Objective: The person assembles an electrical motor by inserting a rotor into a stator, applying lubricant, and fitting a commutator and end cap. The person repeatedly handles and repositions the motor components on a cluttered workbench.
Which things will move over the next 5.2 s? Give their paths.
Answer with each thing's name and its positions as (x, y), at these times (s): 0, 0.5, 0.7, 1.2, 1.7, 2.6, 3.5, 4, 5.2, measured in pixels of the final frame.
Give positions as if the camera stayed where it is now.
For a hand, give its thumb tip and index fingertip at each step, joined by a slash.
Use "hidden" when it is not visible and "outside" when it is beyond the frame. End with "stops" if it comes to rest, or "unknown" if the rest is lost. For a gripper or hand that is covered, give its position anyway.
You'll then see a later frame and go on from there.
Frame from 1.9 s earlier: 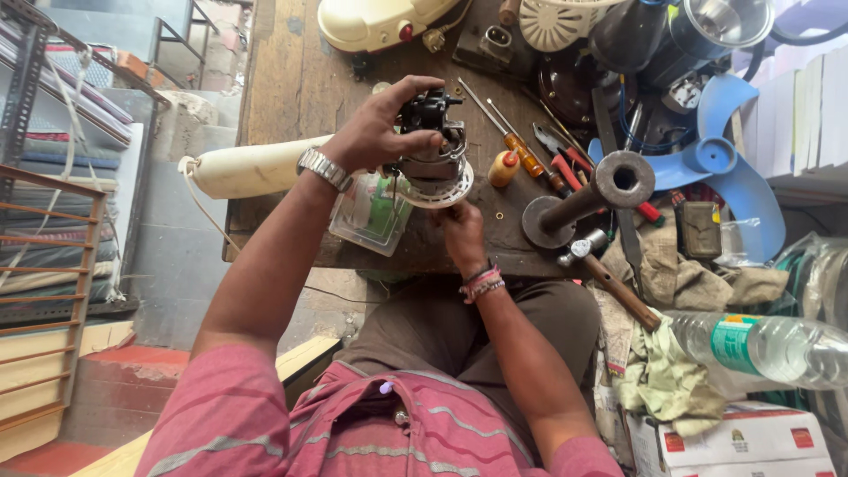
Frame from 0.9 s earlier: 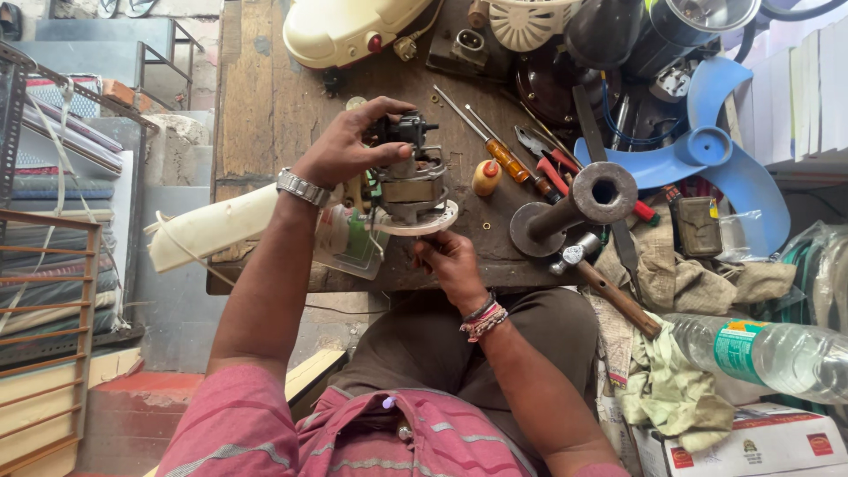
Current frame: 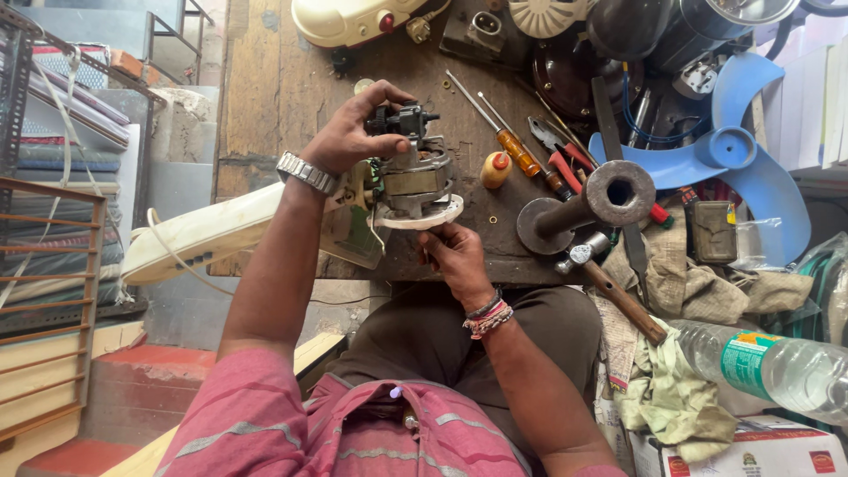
fan motor on cream plastic stand: (413, 182) (412, 185) (410, 186) (407, 182) (407, 182) (427, 196) (400, 200) (367, 201) (368, 199)
motor end cap with black gearbox: (403, 127) (397, 131) (396, 132) (392, 130) (394, 132) (425, 173) (404, 169) (404, 169) (410, 176)
left hand: (409, 150)/(409, 107) (408, 152)/(409, 106) (407, 151)/(408, 105) (403, 145)/(408, 105) (404, 145)/(408, 110) (383, 225)/(372, 132) (330, 214)/(323, 132) (322, 184)/(349, 130) (349, 168)/(350, 153)
right hand: (423, 236)/(420, 237) (419, 235)/(418, 238) (421, 236)/(417, 236) (417, 238)/(407, 240) (417, 246)/(405, 243) (437, 202)/(437, 185) (435, 225)/(437, 201) (401, 283)/(451, 216) (358, 227)/(384, 141)

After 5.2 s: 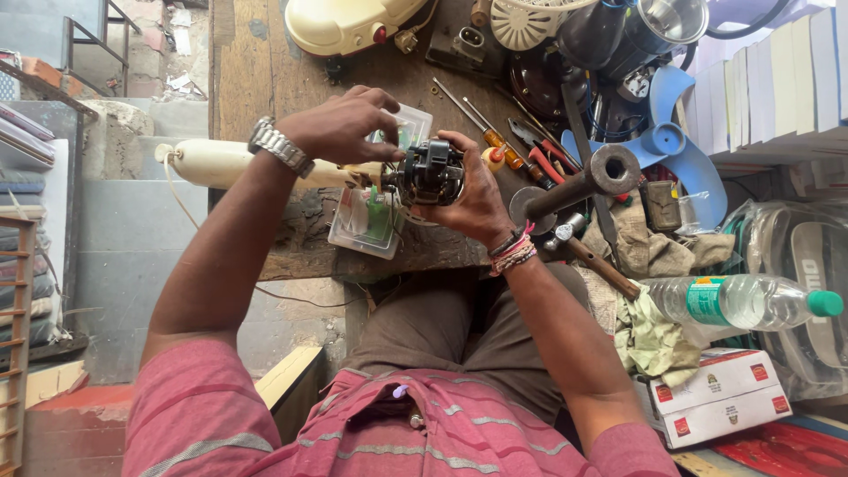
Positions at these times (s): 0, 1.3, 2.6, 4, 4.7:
motor end cap with black gearbox: (433, 170) (428, 179) (427, 167) (381, 111) (381, 111)
left hand: (395, 162)/(390, 150) (388, 173)/(371, 165) (376, 161)/(385, 142) (347, 117)/(322, 81) (354, 123)/(328, 89)
right hand: (413, 211)/(440, 135) (408, 215)/(438, 140) (408, 213)/(437, 133) (432, 192)/(437, 174) (423, 185)/(436, 172)

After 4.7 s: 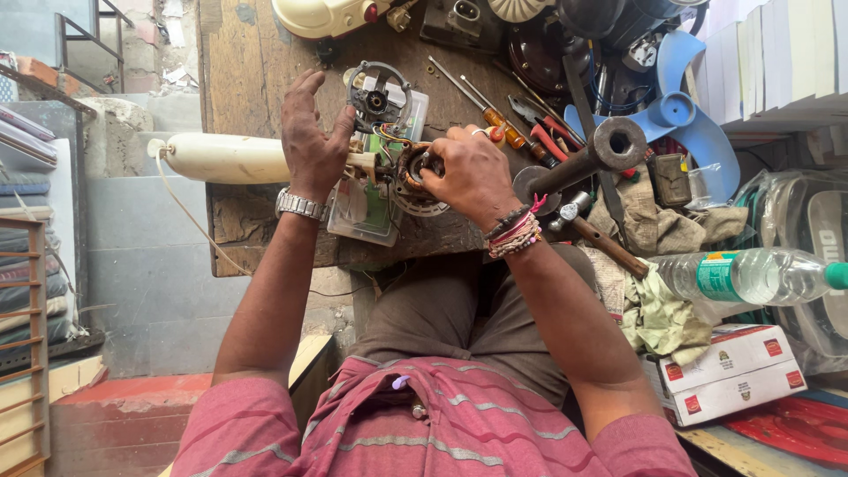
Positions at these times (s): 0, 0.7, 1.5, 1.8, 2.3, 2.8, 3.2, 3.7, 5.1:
fan motor on cream plastic stand: (419, 175) (430, 170) (437, 167) (445, 165) (434, 181) (434, 181) (434, 181) (424, 188) (419, 175)
motor end cap with black gearbox: (378, 98) (378, 98) (378, 98) (378, 98) (378, 97) (417, 102) (417, 126) (403, 132) (425, 159)
left hand: (350, 109)/(321, 75) (349, 106)/(319, 70) (352, 100)/(324, 72) (352, 98)/(324, 74) (369, 81)/(353, 73) (415, 115)/(413, 99) (413, 181)/(427, 156) (393, 158)/(379, 108) (384, 152)/(370, 93)
right hand: (423, 170)/(436, 156) (492, 174)/(487, 158) (496, 203)/(500, 196) (476, 223)/(485, 223) (472, 227)/(480, 226) (481, 131)/(496, 97) (428, 169)/(429, 102) (409, 179)/(430, 124) (422, 204)/(429, 123)

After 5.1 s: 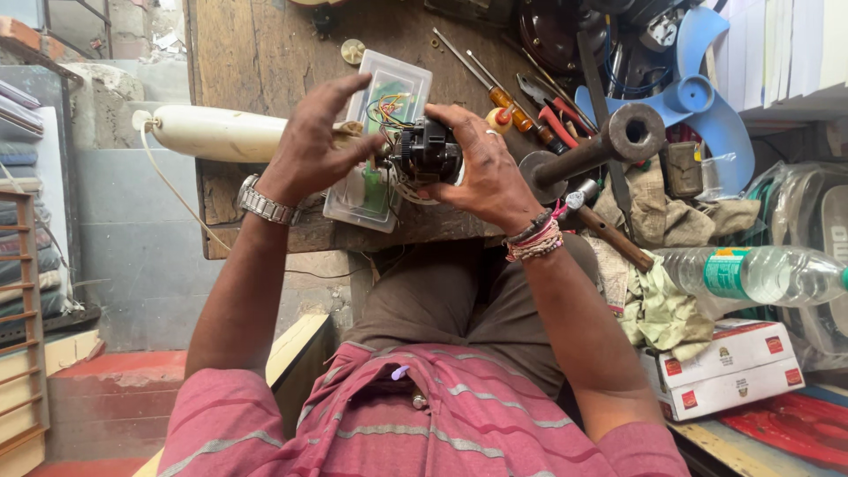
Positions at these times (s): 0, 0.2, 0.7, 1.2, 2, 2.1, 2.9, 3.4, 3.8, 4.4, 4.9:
fan motor on cream plastic stand: (421, 167) (419, 165) (417, 168) (416, 168) (438, 178) (438, 178) (433, 177) (432, 175) (429, 174) (435, 170) (435, 133)
motor end cap with black gearbox: (427, 148) (426, 150) (424, 152) (425, 151) (429, 151) (430, 148) (423, 151) (422, 149) (421, 146) (427, 146) (431, 80)
ball-peen hammer with wooden handle: (606, 231) (606, 231) (606, 231) (606, 231) (588, 223) (587, 225) (541, 184) (506, 182) (517, 204) (505, 228) (505, 228)
left hand: (384, 140)/(369, 77) (380, 162)/(369, 92) (377, 165)/(373, 99) (378, 164)/(373, 97) (424, 191)/(439, 112) (424, 192)/(440, 114) (419, 191)/(434, 122) (416, 187)/(435, 120) (415, 188)/(432, 119) (420, 185)/(435, 111) (434, 117)/(434, 68)
right hand: (423, 196)/(432, 111) (420, 192)/(431, 110) (414, 194)/(428, 115) (415, 192)/(429, 108) (582, 231)/(594, 218) (580, 232)/(590, 218) (530, 211)/(551, 173) (500, 205)/(514, 169) (510, 222)/(521, 189) (435, 203)/(435, 187) (451, 165)/(445, 163)

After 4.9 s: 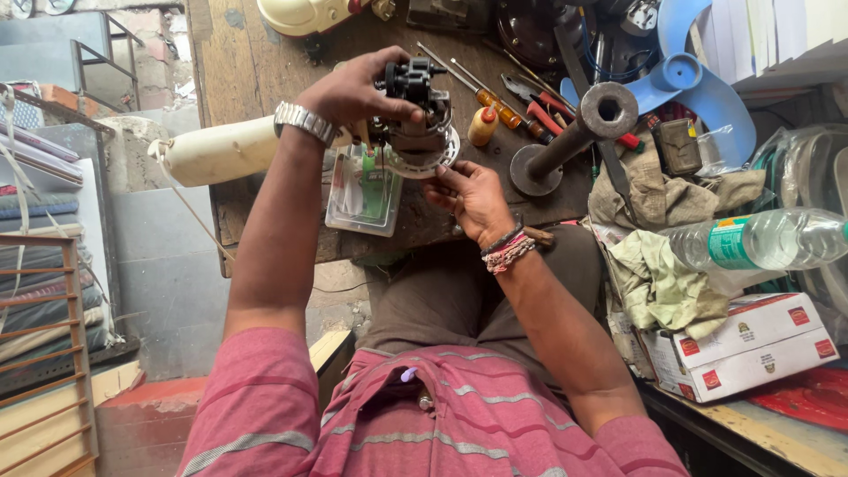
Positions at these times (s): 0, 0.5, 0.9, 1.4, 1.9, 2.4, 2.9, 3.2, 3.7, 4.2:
fan motor on cream plastic stand: (419, 136) (423, 131) (419, 133) (418, 140) (413, 141) (416, 145) (418, 142) (417, 142) (428, 172) (436, 172)
motor end cap with black gearbox: (411, 87) (410, 79) (406, 84) (404, 100) (402, 100) (404, 102) (405, 102) (405, 100) (421, 122) (428, 121)
left hand: (418, 122)/(415, 77) (414, 89)/(401, 72) (415, 99)/(409, 58) (411, 161)/(402, 94) (402, 176)/(403, 89) (399, 175)/(405, 99) (398, 174)/(405, 95) (398, 174)/(405, 94) (405, 200)/(419, 119) (400, 193)/(428, 123)
right hand: (442, 167)/(437, 167) (461, 146)/(453, 157) (458, 154)/(451, 165) (452, 155)/(444, 170) (452, 158)/(444, 172) (438, 214)/(431, 217) (444, 208)/(436, 231) (446, 209)/(438, 232) (433, 230)/(426, 241) (431, 226)/(426, 232)

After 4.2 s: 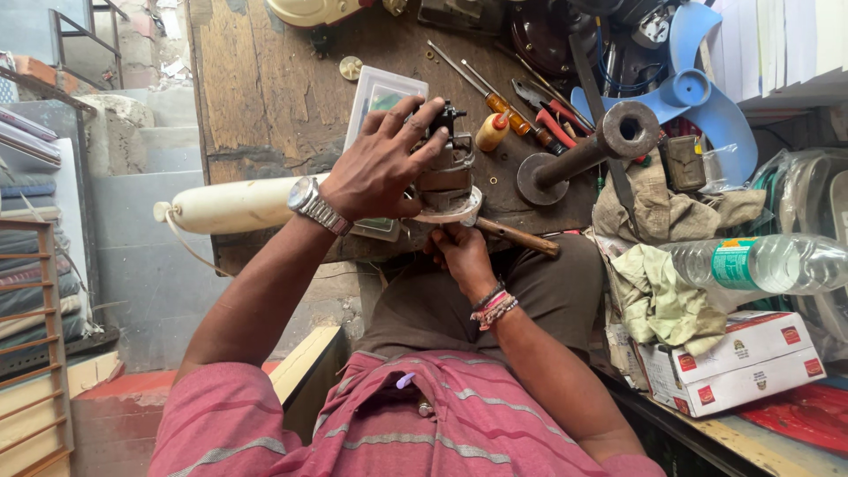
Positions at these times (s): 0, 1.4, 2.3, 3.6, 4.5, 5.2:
fan motor on cream plastic stand: (444, 179) (419, 177) (412, 171) (414, 163) stops
motor end cap with black gearbox: (440, 129) (413, 151) (412, 153) (418, 150) (406, 134) (409, 134)
left hand: (408, 200)/(440, 131) (411, 195)/(409, 90) (412, 192)/(398, 106) (375, 137)/(387, 112) (418, 168)/(418, 103) (417, 162)/(408, 111)
right hand: (435, 232)/(430, 238) (460, 213)/(475, 168) (419, 204)/(438, 113) (409, 196)/(428, 121) (413, 193)/(460, 127) (423, 173)/(427, 157)

